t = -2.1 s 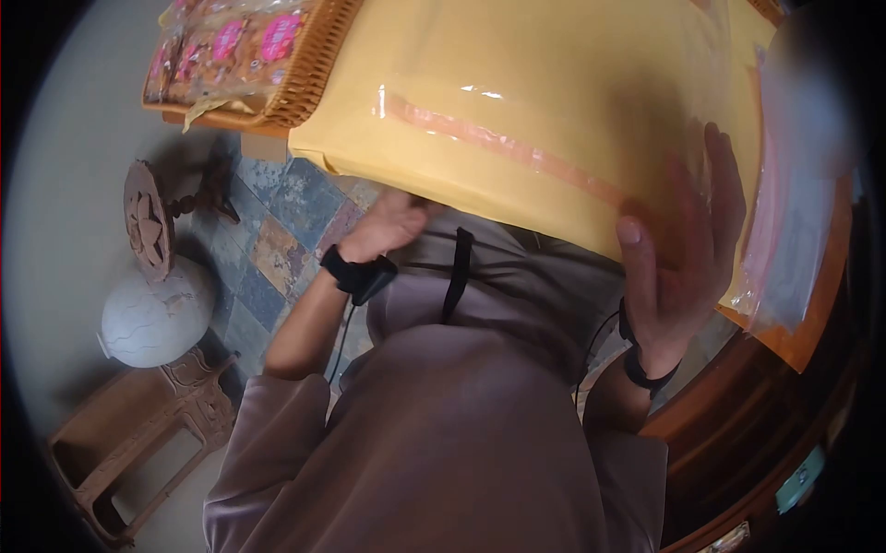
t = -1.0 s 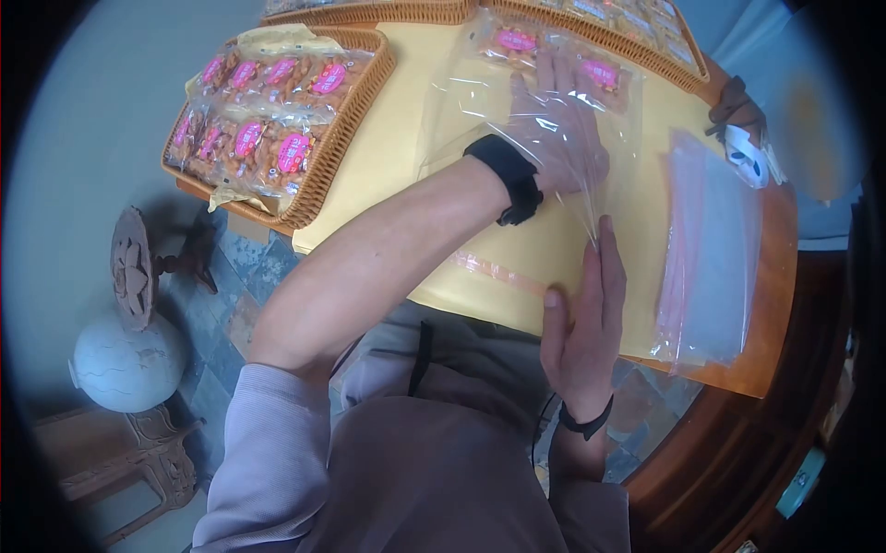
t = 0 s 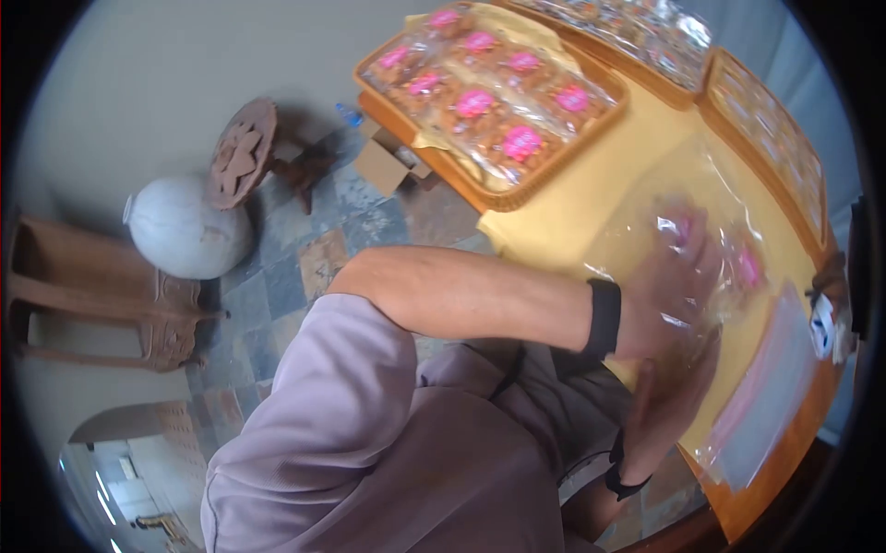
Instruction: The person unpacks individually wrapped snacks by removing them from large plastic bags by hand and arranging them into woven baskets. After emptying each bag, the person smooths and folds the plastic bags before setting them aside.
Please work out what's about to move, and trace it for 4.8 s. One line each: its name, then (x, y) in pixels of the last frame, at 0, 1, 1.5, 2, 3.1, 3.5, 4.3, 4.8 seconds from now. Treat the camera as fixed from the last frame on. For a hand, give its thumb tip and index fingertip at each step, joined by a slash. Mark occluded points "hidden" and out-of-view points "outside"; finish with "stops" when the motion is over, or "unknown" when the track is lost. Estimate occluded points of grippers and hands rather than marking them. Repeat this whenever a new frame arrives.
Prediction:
large clear plastic bag: (664, 263) (650, 259) (658, 260) (650, 255) (689, 260) (695, 268) (684, 264) (671, 262)
left hand: (683, 310)/(708, 263) (605, 405)/(634, 381) (491, 96)/(456, 59) (452, 95)/(430, 61) (694, 310)/(730, 267) (705, 293)/(738, 249) (725, 289)/(732, 264) (701, 310)/(695, 289)
right hand: (656, 360)/(715, 330) (714, 358)/(704, 330) (661, 361)/(705, 333) (661, 357)/(703, 331) (664, 373)/(708, 338) (648, 391)/(686, 356) (741, 258)/(753, 232) (745, 259)/(749, 232)

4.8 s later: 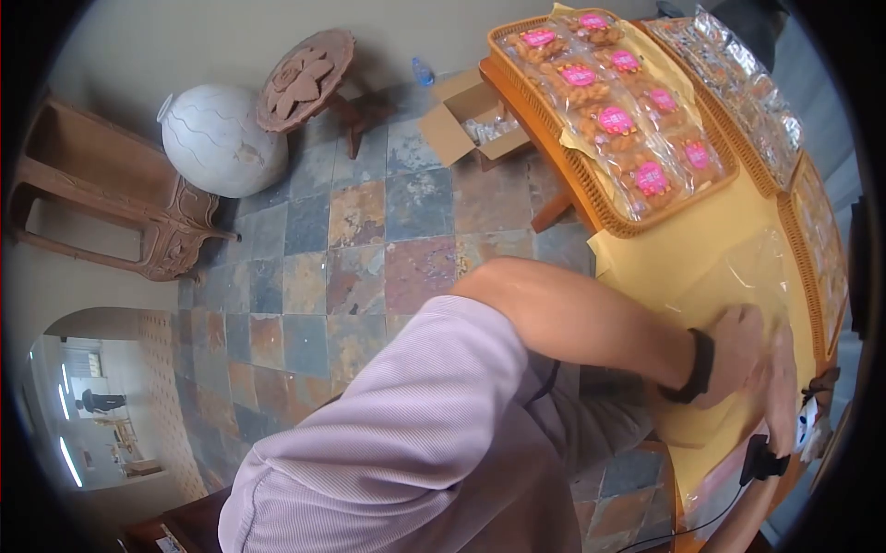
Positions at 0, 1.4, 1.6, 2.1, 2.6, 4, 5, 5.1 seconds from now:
large clear plastic bag: (720, 325) (718, 344) (719, 338) (714, 338) (709, 337) (722, 329) (706, 344) (706, 344)
left hand: (730, 374)/(730, 355) (674, 106)/(622, 47) (670, 96)/(614, 37) (621, 82)/(580, 26) (647, 92)/(632, 48) (625, 382)/(697, 327) (477, 326)/(475, 307) (489, 324)/(489, 303)
right hand: (774, 344)/(780, 322) (733, 352)/(767, 320) (733, 353)/(769, 320) unknown

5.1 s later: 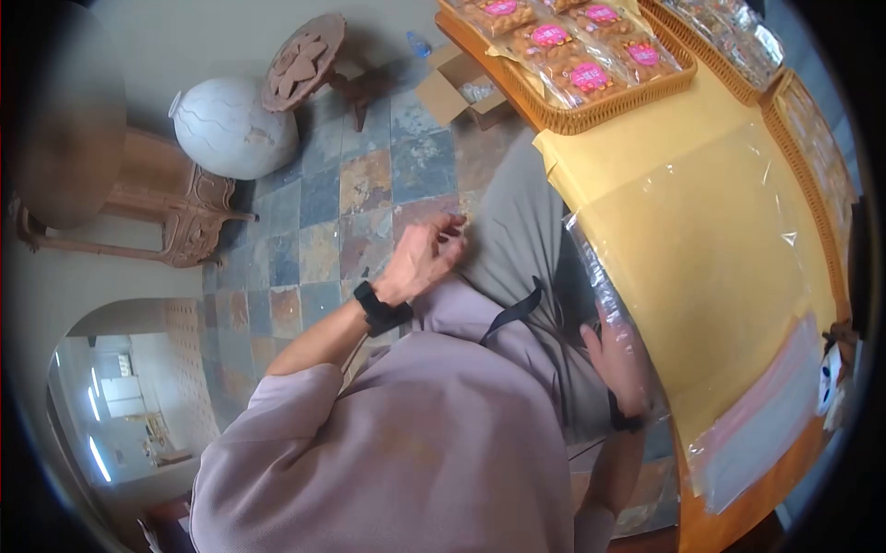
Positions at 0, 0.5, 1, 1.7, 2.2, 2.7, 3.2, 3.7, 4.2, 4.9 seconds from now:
wrapped snack with pink label: hidden (537, 294) (537, 294) (552, 321) (553, 323) (541, 301) (503, 183) (489, 213) (736, 250) (724, 254)
left hand: (458, 246)/(460, 227) (440, 171)/(433, 159) (386, 157)/(382, 151) (416, 168)/(416, 173) (382, 154)/(382, 160) (362, 160)/(360, 154) (426, 160)/(426, 154) (490, 186)/(506, 183) (740, 226)/(715, 215) (731, 214)/(726, 230)
right hand: (589, 329)/(605, 303) (538, 248)/(551, 242) (545, 300)/(549, 301) (555, 323)/(567, 325) (565, 334)/(566, 330) (555, 301)/(559, 304) (519, 197)/(517, 200) (528, 249)/(538, 222) (747, 287)/(737, 260) (719, 280)/(717, 262)

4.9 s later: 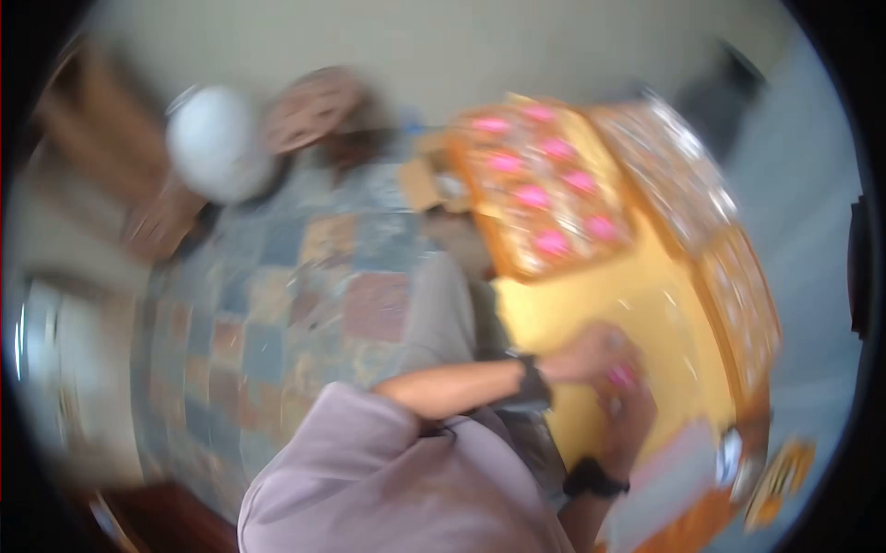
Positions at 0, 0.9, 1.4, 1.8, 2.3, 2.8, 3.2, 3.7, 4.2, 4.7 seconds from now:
large clear plastic bag: (623, 366) (623, 366) (623, 366) (623, 366) (623, 366) (623, 366) (623, 366) (623, 366) (627, 389) (610, 375)
wrapped snack with pink label: (622, 376) (621, 359) (560, 231) (528, 201) (530, 198) (528, 199) (528, 200) (535, 197) stops
left hand: (632, 351)/(628, 359) (642, 335)/(633, 355) (553, 201)/(548, 206) (513, 194)/(498, 167) (543, 246)/(527, 188) unknown
right hand: (616, 392)/(617, 380) (649, 374)/(636, 359) (646, 379)/(632, 362) (651, 390)/(643, 368) (645, 390)/(638, 370) (642, 388)/(634, 367) (639, 385)/(633, 367) (622, 387)/(622, 370) (664, 379)/(705, 356) (624, 397)/(678, 366)

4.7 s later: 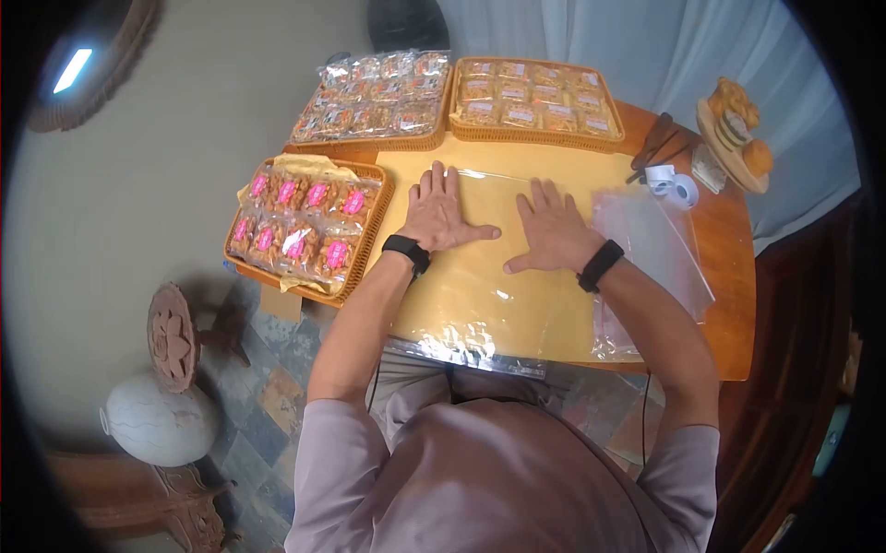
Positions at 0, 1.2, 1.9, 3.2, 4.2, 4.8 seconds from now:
large clear plastic bag: (485, 270) (489, 255) (489, 255) (493, 291) (495, 284) (616, 265)
left hand: (496, 236)/(447, 168) (513, 214)/(483, 152) (627, 280)/(617, 216) (389, 351)/(416, 309) (474, 357)/(471, 315) (531, 271)/(536, 269)
right hand: (511, 269)/(526, 198) (641, 255)/(659, 223) (676, 320)/(690, 282) (567, 349)/(538, 317) (555, 316)/(564, 280) (664, 310)/(659, 281)

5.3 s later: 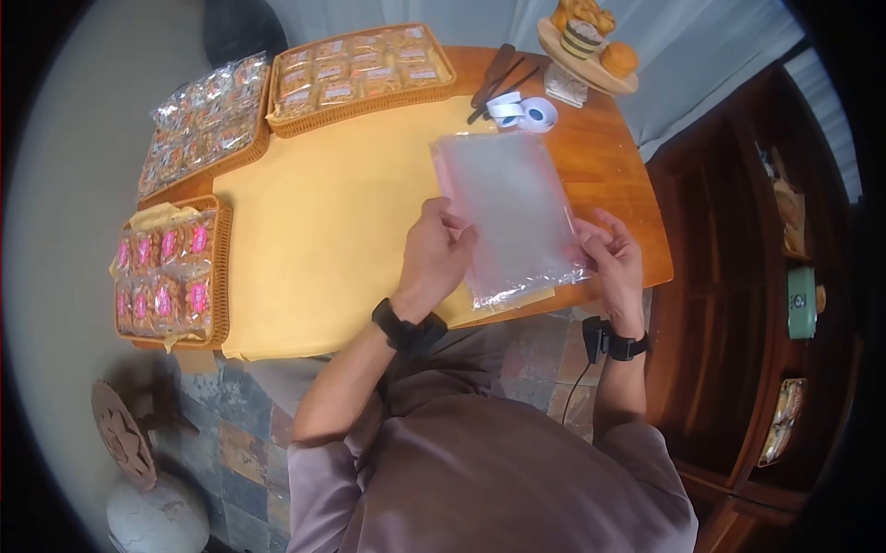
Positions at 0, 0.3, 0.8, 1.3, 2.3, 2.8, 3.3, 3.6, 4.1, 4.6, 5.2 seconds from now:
left hand: (469, 224)/(452, 207) (512, 217)/(488, 160) (507, 214)/(477, 161) (288, 393)/(298, 396) (368, 468)/(359, 459) (397, 464)/(387, 462) (405, 457)/(396, 455) (418, 448)/(411, 446) (347, 474)/(349, 477) (340, 467)/(347, 469) (336, 479)/(337, 484)
right hand: (585, 232)/(591, 212) (577, 246)/(595, 220) (552, 268)/(576, 228) (612, 246)/(619, 225) (600, 269)/(625, 245) (630, 251)/(641, 243) (601, 267)/(610, 254) (589, 276)/(598, 261) (477, 357)/(481, 344) (426, 408)/(426, 398) (503, 384)/(504, 374)

